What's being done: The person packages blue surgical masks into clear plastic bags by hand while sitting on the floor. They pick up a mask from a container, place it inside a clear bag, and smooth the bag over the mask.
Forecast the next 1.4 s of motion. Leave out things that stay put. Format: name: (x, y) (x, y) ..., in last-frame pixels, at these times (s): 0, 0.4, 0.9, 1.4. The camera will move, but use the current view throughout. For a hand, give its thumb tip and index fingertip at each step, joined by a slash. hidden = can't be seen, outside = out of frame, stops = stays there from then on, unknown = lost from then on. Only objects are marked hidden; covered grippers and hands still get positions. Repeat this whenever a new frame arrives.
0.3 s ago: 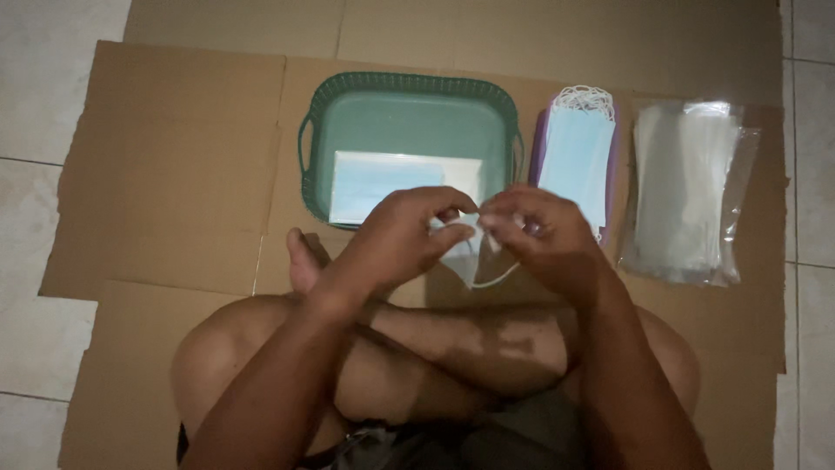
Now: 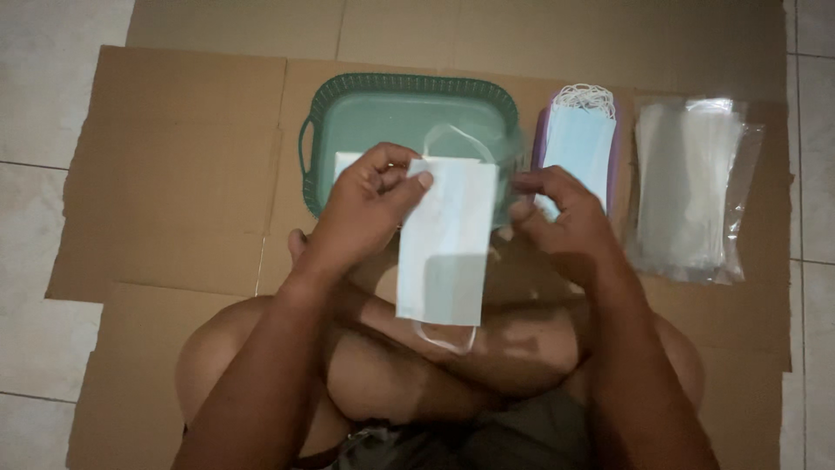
clear plastic bag: (509, 183) (493, 145) (509, 176) (467, 250)
left hand: (423, 183)/(424, 162) (459, 201)/(468, 190) (463, 205)/(460, 187) (463, 198)/(449, 167)
right hand: (513, 205)/(510, 182) (468, 195)/(472, 206) (485, 187)/(478, 210) (464, 215)/(465, 224)

